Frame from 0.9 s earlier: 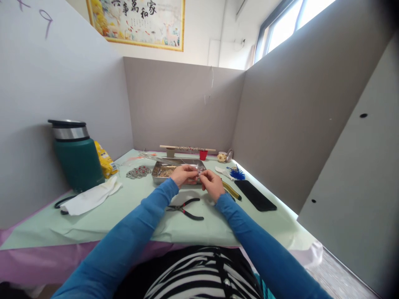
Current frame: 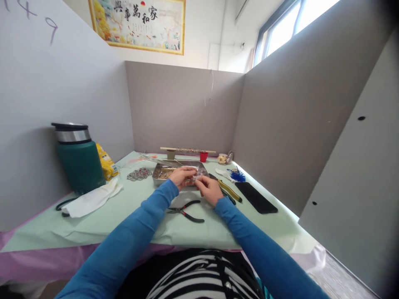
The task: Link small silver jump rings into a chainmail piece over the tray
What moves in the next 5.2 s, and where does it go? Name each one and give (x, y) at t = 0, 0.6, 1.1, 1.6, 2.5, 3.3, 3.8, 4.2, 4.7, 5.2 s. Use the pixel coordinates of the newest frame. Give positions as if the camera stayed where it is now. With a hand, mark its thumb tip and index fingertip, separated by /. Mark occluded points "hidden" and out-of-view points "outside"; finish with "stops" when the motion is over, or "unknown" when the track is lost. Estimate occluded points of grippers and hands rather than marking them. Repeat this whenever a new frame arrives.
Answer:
black-handled pliers with red accents: (185, 211) (188, 210) (198, 181) (198, 180) (199, 183) (201, 185) (199, 185) (200, 178) (201, 175) (205, 188)
small silver ring-and-wire piece: (196, 173) (187, 166) (189, 162) (191, 163) (194, 166) (195, 170) (192, 167) (192, 162) (193, 167) (200, 179)
left hand: (196, 172)/(196, 170) (189, 164)/(187, 164) (190, 161)/(188, 161) (192, 161)/(191, 161) (193, 166)/(195, 167) (193, 169)/(197, 170) (191, 163)/(189, 164) (190, 161)/(190, 161) (193, 166)/(191, 168) (201, 185)/(199, 188)
right hand: (195, 182)/(196, 188) (186, 215)/(185, 209) (198, 175)/(195, 179) (198, 179)/(195, 180) (198, 178)/(197, 182) (199, 179)/(197, 183) (199, 179)/(197, 182) (200, 177)/(199, 178) stops

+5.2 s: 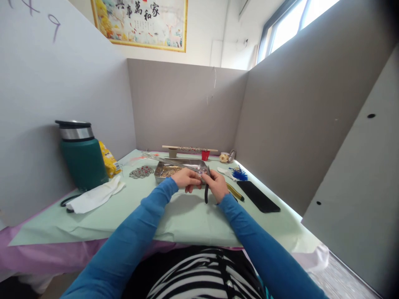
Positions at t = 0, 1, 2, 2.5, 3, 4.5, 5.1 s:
black-handled pliers with red accents: (207, 186) (209, 181) (210, 183) (208, 182) (206, 188) (198, 187) (202, 180)
small silver ring-and-wire piece: (202, 177) (205, 178) (203, 173) (202, 173) (196, 169) (195, 168) (192, 167)
left hand: (203, 183)/(201, 187) (202, 187)/(205, 185) (203, 175)/(201, 179) (201, 178)/(203, 180) (194, 165)/(193, 167) stops
right hand: (203, 174)/(202, 177) (207, 172)/(209, 178) (206, 172)/(205, 173) (204, 173)/(205, 176) (200, 176)/(197, 177) (193, 188)/(197, 182) (202, 183)/(194, 176)

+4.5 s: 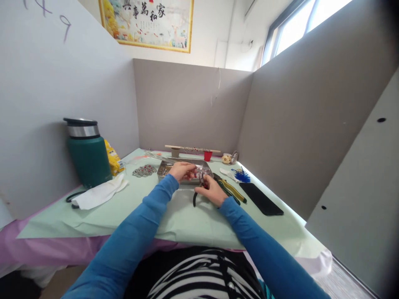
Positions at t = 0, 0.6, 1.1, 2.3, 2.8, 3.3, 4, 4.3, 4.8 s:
small silver ring-and-wire piece: (198, 169) (195, 167) (199, 169) (200, 170) (200, 170) (204, 177) (204, 176) (205, 176) (200, 171)
left hand: (197, 166)/(196, 168) (194, 165)/(195, 167) (196, 167)/(199, 169) (199, 170)/(200, 172) (200, 170)/(200, 172) (207, 181)/(203, 184) (205, 181)/(206, 183) (206, 181)/(205, 183) (200, 170)/(199, 172)
right hand: (196, 188)/(199, 183) (204, 184)/(197, 176) (204, 184)/(197, 180) (204, 183)/(197, 177) (203, 184)/(196, 181) (205, 175)/(203, 178) (206, 175)/(205, 178) (207, 174)/(207, 177) (203, 177)/(201, 179)

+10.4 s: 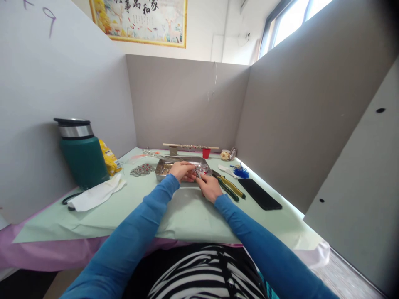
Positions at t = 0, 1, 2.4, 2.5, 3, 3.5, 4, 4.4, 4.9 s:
black-handled pliers with red accents: (201, 177) (198, 196) stops
left hand: (199, 166)/(195, 166) (204, 178)/(200, 180) (204, 171)/(203, 172) (205, 173)/(203, 173) (203, 173)/(203, 173) stops
right hand: (197, 178)/(202, 187) (202, 172)/(200, 172) (203, 172)/(206, 172) (203, 174)/(206, 173) (203, 173)/(205, 173) stops

